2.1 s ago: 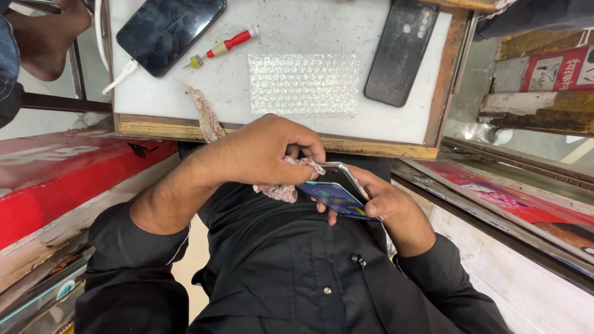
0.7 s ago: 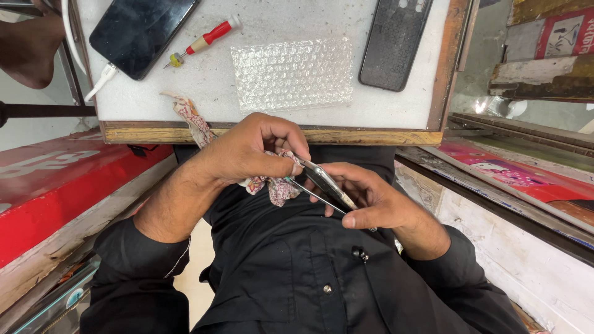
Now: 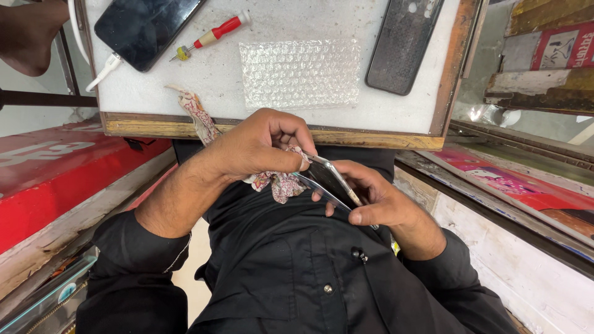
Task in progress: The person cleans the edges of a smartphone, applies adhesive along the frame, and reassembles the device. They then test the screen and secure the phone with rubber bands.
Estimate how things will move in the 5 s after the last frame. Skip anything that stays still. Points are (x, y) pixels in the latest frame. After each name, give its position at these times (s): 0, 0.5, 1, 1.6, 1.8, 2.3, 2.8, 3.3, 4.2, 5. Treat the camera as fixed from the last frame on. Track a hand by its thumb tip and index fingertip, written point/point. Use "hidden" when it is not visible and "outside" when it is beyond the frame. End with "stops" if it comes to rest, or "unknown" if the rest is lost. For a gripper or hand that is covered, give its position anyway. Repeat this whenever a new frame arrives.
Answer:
smartphone with loose screen: (332, 186) (341, 190) (343, 191) (346, 203) (348, 204) (340, 202) (336, 206) stops
patterned cloth rag: (274, 181) (284, 187) (282, 186) (267, 179) (214, 153) (222, 136) (227, 136) (227, 138) (305, 172) (306, 170)
left hand: (303, 167)/(311, 159) (314, 173)/(323, 165) (317, 172)/(321, 161) (298, 185)/(302, 176) (303, 176)/(307, 173) (329, 183)/(325, 169) (311, 193)/(318, 181) (308, 190)/(312, 186) (309, 188)/(315, 181) (307, 186)/(313, 179)
right hand: (352, 221)/(319, 172) (363, 222)/(329, 175) (375, 221)/(329, 177) (352, 224)/(302, 211) (346, 210)/(314, 205) (382, 222)/(320, 200) (363, 232)/(316, 196) (355, 234)/(317, 195) (359, 231)/(318, 192) (357, 229)/(314, 188)

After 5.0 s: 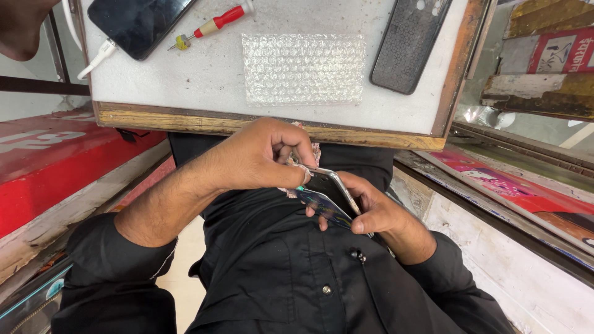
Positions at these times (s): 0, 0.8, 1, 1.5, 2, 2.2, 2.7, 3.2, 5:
smartphone with loose screen: (330, 197) (365, 182) (372, 139) (352, 124) (362, 106) (355, 95) (340, 110) (346, 86) (445, 83)
patterned cloth rag: (302, 162) outside outside outside outside outside outside outside hidden
left hand: (302, 179)/(309, 171) outside (358, 108)/outside (352, 163)/(308, 43) (372, 123)/outside (373, 114)/outside (334, 161)/(270, 45) (350, 98)/outside outside
right hand: (356, 226)/(310, 181) (397, 216)/(349, 149) (373, 193)/(377, 119) (348, 189)/(355, 100) (385, 142)/(355, 72) (378, 123)/(357, 59) (347, 166)/(378, 79) (356, 131)/(351, 43) (517, 61)/(400, 12)

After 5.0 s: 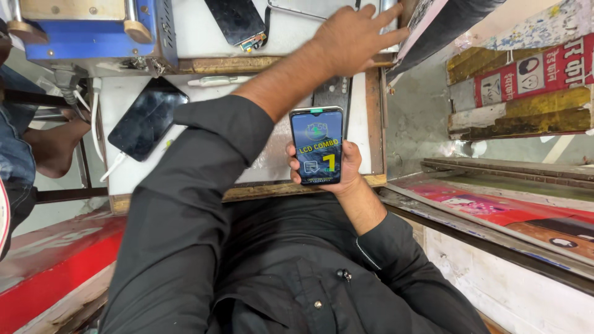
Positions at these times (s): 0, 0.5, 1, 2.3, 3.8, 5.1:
smartphone with loose screen: (317, 146) (319, 149) (291, 150) (285, 147) (265, 150) (253, 132)
silver glue tube: hidden (384, 18) (197, 161) (151, 179) (158, 183) (158, 183)
small black glue cap: hidden hidden (229, 139) (214, 138) hidden hidden
left hand: (389, 63)/(436, 17) (379, 38)/(399, 22) (198, 176)/(191, 166) (217, 144)/(205, 133) (258, 156)/(223, 106) (235, 145)/(182, 93)
right hand: (348, 127)/(282, 114) (351, 136)/(288, 121) (310, 148)/(278, 128) (286, 157)/(280, 127) (275, 174)/(271, 131) (279, 164)/(290, 119)

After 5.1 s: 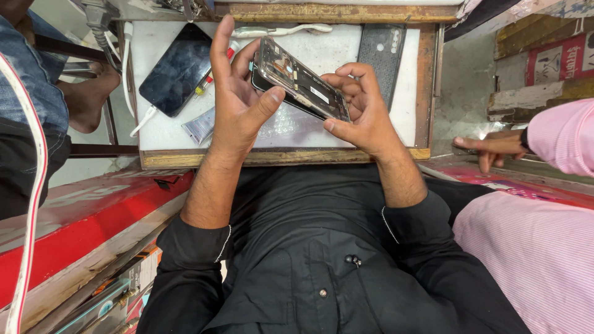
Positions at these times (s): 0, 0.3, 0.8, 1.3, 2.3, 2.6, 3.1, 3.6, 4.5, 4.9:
smartphone with loose screen: (301, 82) (298, 83) (321, 66) (376, 50) (336, 62) stops
silver glue tube: (200, 126) (200, 126) (200, 126) (227, 110) (276, 140) (295, 121) (299, 116) (291, 117) (255, 115) (237, 115)
left hand: (283, 93)/(225, 29) (273, 86)/(248, 37) (289, 83)/(255, 45) (242, 122)/(221, 87) (266, 163)/(249, 139) (289, 141)/(271, 120) (293, 133)/(276, 116) (284, 130)/(268, 115) (249, 127)/(231, 115) (232, 128)/(213, 116)
right hand: (324, 122)/(341, 71) (365, 105)/(349, 55) (358, 95)/(373, 46) (423, 80)/(433, 33) (356, 89)/(388, 50) (354, 91)/(386, 50) (354, 92)/(387, 50) (353, 96)/(386, 53) stops

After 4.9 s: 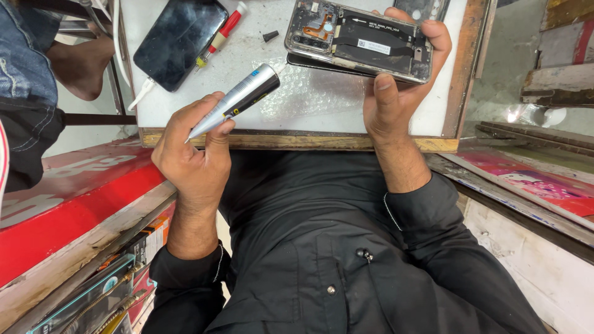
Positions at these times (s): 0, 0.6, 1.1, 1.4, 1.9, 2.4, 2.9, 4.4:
smartphone with loose screen: (358, 40) (358, 40) (358, 40) (357, 41) (355, 43) (356, 43) (347, 60) (376, 58)
silver glue tube: (238, 100) (241, 104) (260, 105) (277, 107) (302, 113) (309, 119) (266, 113) (264, 109)
left hand: (232, 114)/(211, 99) (240, 120)/(213, 102) (259, 122)/(232, 103) (272, 123)/(248, 105) (296, 127)/(276, 109) (296, 136)/(279, 117) (257, 112)/(220, 56) (244, 128)/(240, 90)
right hand: (381, 82)/(426, 30) (381, 78)/(428, 25) (379, 79)/(426, 29) (379, 82)/(424, 28) (377, 83)/(423, 28) (380, 81)/(423, 28) (385, 75)/(399, 12) (343, 107)/(441, 5)

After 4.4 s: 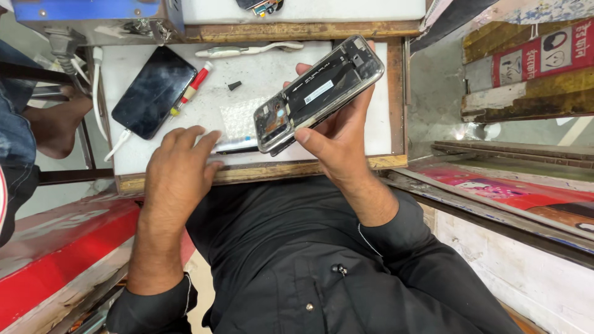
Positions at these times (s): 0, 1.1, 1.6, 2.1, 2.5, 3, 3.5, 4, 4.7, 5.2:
smartphone with loose screen: (318, 95) (318, 105) (317, 109) (321, 107) stops
silver glue tube: (237, 145) (298, 170) (301, 183) (291, 185) (284, 191) (276, 204) (287, 199) (301, 198) (317, 200) (304, 202)
left hand: (219, 163)/(214, 130) (292, 188)/(266, 159) (299, 194)/(277, 177) (284, 194)/(265, 183) (277, 204)/(257, 189) (270, 218)/(248, 203) (284, 208)/(264, 193) (299, 211)/(278, 194) (312, 219)/(296, 198) (298, 227)/(282, 199)
right hand: (298, 132)/(360, 55) (283, 147)/(383, 79) (281, 146)/(386, 83) (282, 146)/(389, 84) (286, 142)/(396, 80) (289, 145)/(400, 85) (288, 148)/(400, 89) (284, 149)/(396, 90) stops

